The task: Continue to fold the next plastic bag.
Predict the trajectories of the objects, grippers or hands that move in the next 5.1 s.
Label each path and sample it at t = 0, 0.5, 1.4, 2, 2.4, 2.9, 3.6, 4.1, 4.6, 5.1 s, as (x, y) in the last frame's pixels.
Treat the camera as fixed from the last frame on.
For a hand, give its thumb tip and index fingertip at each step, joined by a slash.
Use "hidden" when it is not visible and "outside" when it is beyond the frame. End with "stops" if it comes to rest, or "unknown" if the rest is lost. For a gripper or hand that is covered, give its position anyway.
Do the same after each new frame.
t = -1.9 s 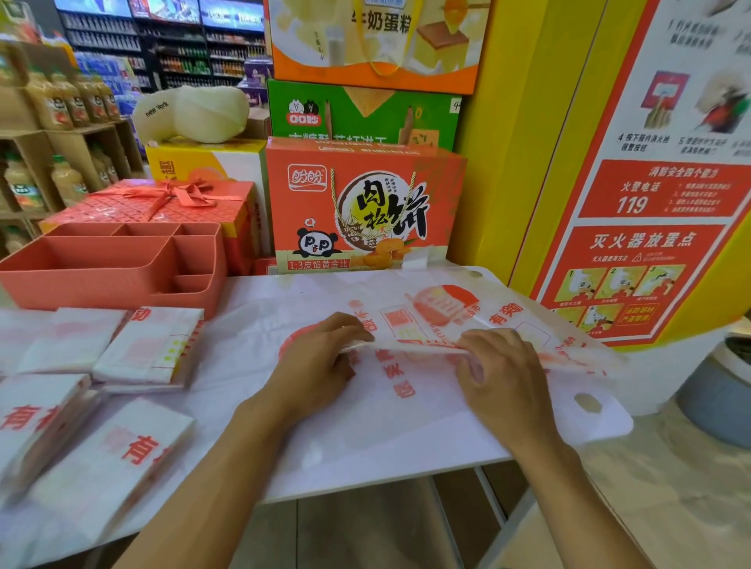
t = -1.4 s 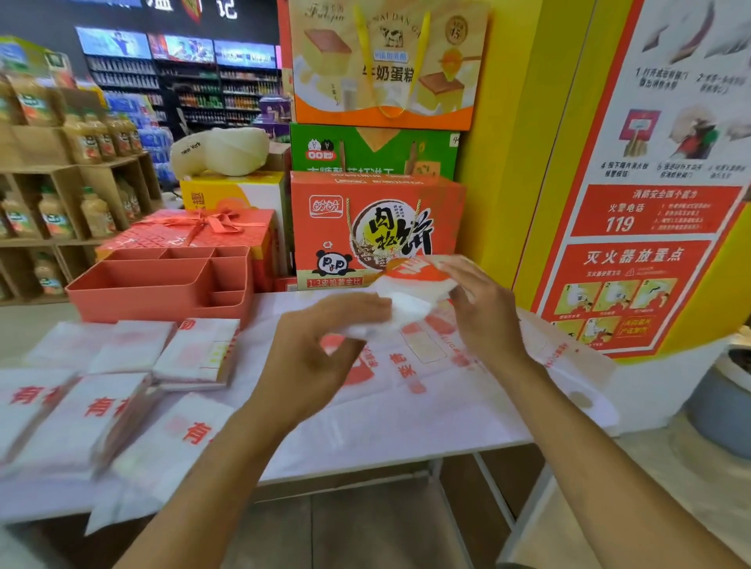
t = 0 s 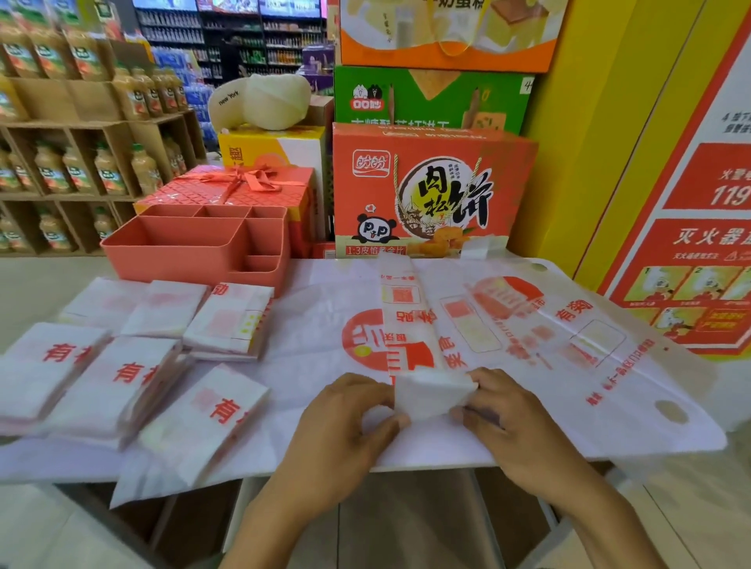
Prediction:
white plastic bag with red print: (417, 358) (421, 368) (435, 367) (436, 369) (433, 376) (430, 362) (430, 365) (425, 365) (434, 380) (429, 380)
left hand: (405, 412)/(403, 404) (403, 399)/(401, 397) (412, 399)/(418, 353) (414, 397)/(417, 353) (412, 407)/(414, 378) (412, 382)/(407, 404) (416, 403)/(409, 359) (420, 398)/(410, 349) (395, 405)/(411, 368) (404, 380)/(404, 390)
right hand: (451, 414)/(440, 390) (448, 408)/(454, 374) (454, 411)/(450, 338) (439, 440)/(441, 357) (449, 428)/(446, 376) (452, 410)/(445, 378) (449, 395)/(467, 340) (456, 387)/(446, 339) (437, 430)/(438, 355) (442, 416)/(441, 377)

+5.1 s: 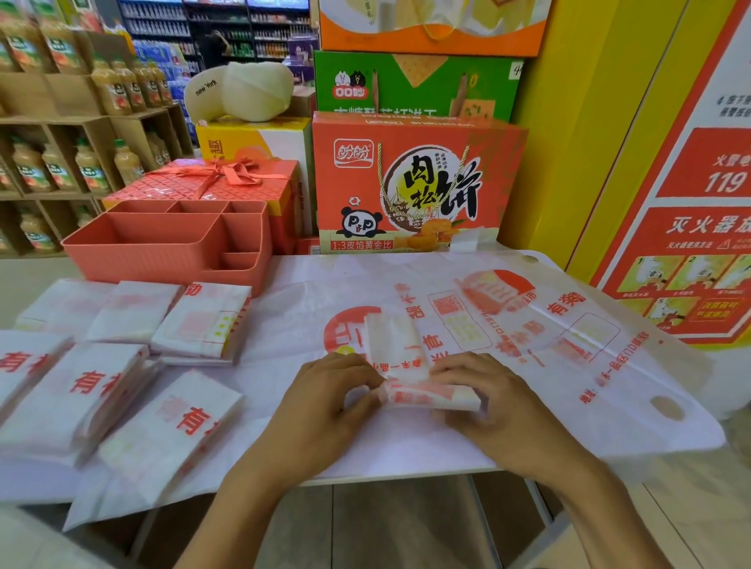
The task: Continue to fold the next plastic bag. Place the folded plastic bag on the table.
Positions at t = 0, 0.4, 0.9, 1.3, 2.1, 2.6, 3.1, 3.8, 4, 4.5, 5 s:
white plastic bag with red print: (413, 381) (423, 372) (412, 374) (412, 375) (380, 392) (351, 395) (229, 380) (201, 398) (203, 397) (181, 397) (188, 386)
white plastic bag with red print: (350, 340) (350, 340) (350, 340) (350, 340) (350, 340) (350, 340) (350, 340) (350, 340) (362, 356) (382, 358) (425, 359)
left hand: (386, 382)/(387, 393) (393, 408)/(401, 357) (387, 399)/(386, 333) (380, 392)/(390, 337) (403, 437)/(376, 375) (362, 431)/(361, 366) (246, 424)/(238, 374) (214, 446)/(195, 396) (218, 443)/(202, 394) (188, 443)/(177, 366) (199, 427)/(182, 366)
right hand: (427, 419)/(425, 378) (437, 400)/(433, 389) (432, 398)/(455, 394) (435, 391)/(430, 336) (439, 377)/(441, 333) (443, 377)/(444, 336) (450, 373)/(451, 338) (434, 382)/(433, 336) (375, 406)/(379, 349) (385, 418)/(389, 356) (427, 421)/(428, 359)

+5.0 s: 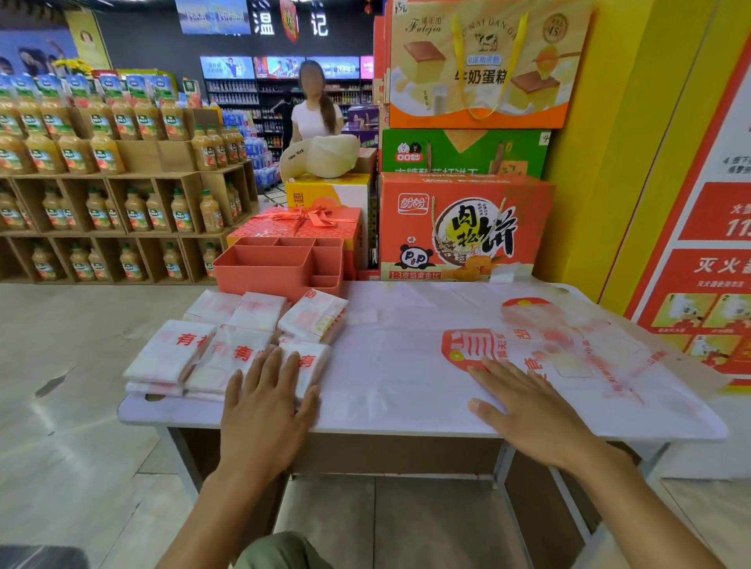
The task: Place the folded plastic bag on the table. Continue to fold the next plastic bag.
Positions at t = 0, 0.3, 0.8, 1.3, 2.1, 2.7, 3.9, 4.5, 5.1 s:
white plastic bag with red print: (473, 352) (501, 347) (516, 354) (505, 362) (500, 354) (500, 358) (507, 354) stops
left hand: (317, 385)/(297, 350) (316, 384)/(296, 351) (431, 390)/(425, 352) (471, 431)/(471, 375) (408, 341)/(417, 330) (489, 385)/(488, 355) (494, 360)/(487, 332) (493, 365)/(481, 331) (484, 367)/(476, 339)
right hand: (474, 399)/(474, 357) (500, 394)/(504, 355) (536, 412)/(546, 365) (595, 438)/(588, 391) (674, 402)/(649, 382) (593, 405)/(589, 370) (577, 375)/(567, 347) (557, 382)/(566, 341) (573, 386)/(573, 347)

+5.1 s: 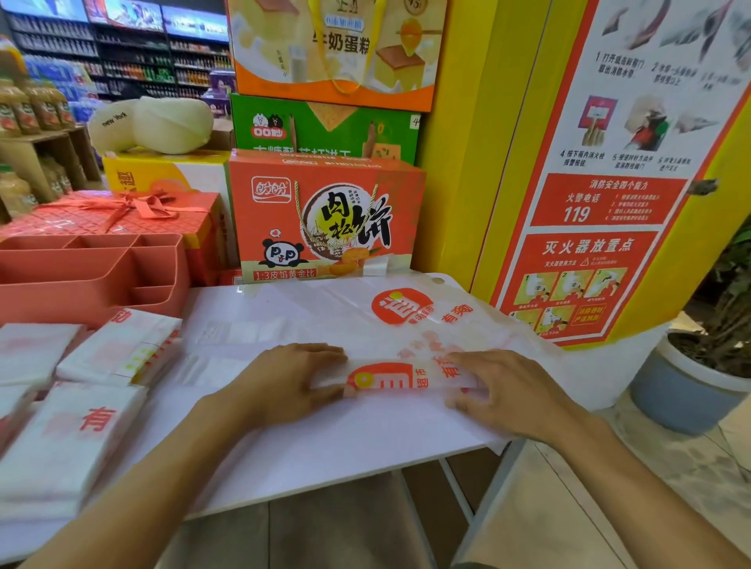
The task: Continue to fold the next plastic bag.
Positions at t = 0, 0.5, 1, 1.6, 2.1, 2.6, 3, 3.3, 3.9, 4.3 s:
white plastic bag with red print: (378, 366) (384, 360) (372, 364) (360, 362) (357, 363) (347, 362) (353, 363) (361, 364) (378, 364) (390, 361)
left hand: (353, 388)/(348, 351) (341, 344)/(339, 331) (363, 370)/(364, 344) (319, 373)/(312, 337) (290, 381)/(305, 348) (252, 367)/(284, 340) (245, 348)/(276, 322) (292, 374)/(312, 338) (315, 379)/(317, 353) (315, 370)/(318, 357)
right hand: (446, 393)/(446, 347) (484, 342)/(469, 329) (401, 372)/(399, 341) (380, 364)/(391, 331) (385, 363)/(392, 337) (350, 371)/(354, 339) (352, 373)/(357, 340) (352, 374)/(356, 338) (350, 379)/(360, 337) (395, 383)/(403, 343)

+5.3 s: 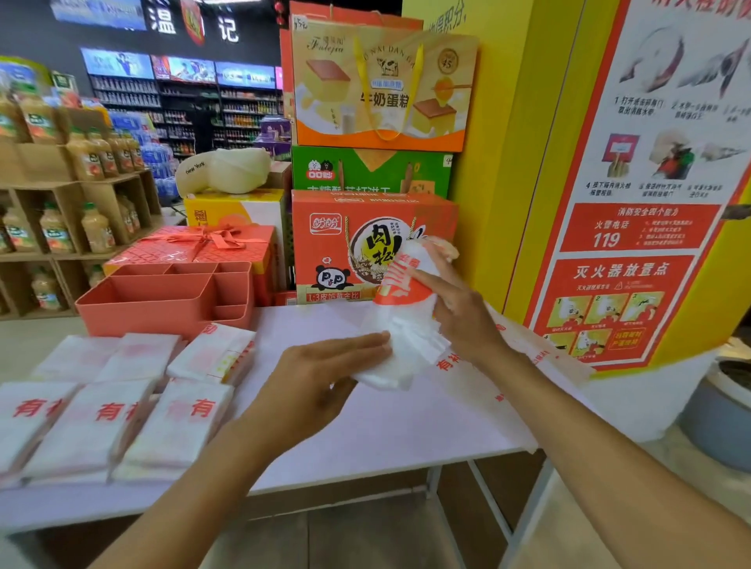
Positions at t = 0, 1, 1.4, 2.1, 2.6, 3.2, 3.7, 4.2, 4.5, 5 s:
white plastic bag with red print: (407, 305) (373, 369) (368, 364) (358, 378) (359, 380) (358, 380) (358, 377) (354, 391) (359, 390) (361, 385)
left hand: (360, 369)/(385, 344) (347, 433)/(364, 417) (357, 425)/(362, 402) (341, 416)/(343, 361) (342, 415)/(342, 385) (338, 414)/(349, 386) (337, 410)/(350, 379) (322, 423)/(348, 380) (329, 414)/(350, 387) (344, 404)/(349, 401)
right hand: (433, 294)/(409, 265) (401, 414)/(387, 378) (385, 415)/(380, 395) (377, 392)/(388, 382) (380, 393)/(384, 373) (388, 405)/(389, 408) (375, 413)/(380, 396) (357, 446)/(367, 395) (360, 448)/(369, 386) (366, 432)/(373, 396)

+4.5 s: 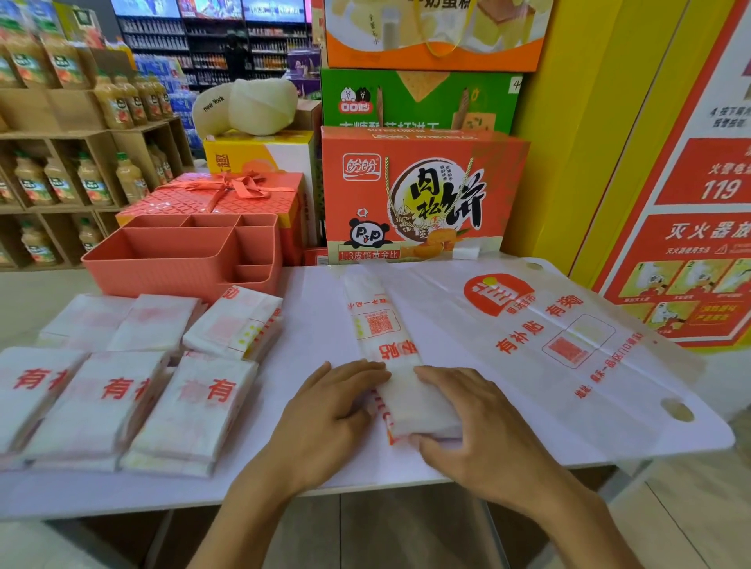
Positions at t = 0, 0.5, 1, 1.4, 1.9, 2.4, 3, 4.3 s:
white plastic bag with red print: (402, 375) (405, 370) (401, 372) (398, 372) (394, 375) (398, 394) (401, 380) (405, 382)
left hand: (366, 403)/(391, 370) (384, 393)/(390, 387) (380, 398)/(389, 358) (377, 395)/(377, 335) (368, 399)/(379, 347) (348, 404)/(382, 377) (367, 387)/(383, 378) (376, 403)/(393, 348)
right hand: (404, 450)/(414, 370) (412, 429)/(421, 385) (413, 399)/(437, 409) (412, 398)/(432, 338) (414, 395)/(417, 349) (419, 413)/(412, 362) (433, 406)/(419, 375) (414, 407)/(420, 339)

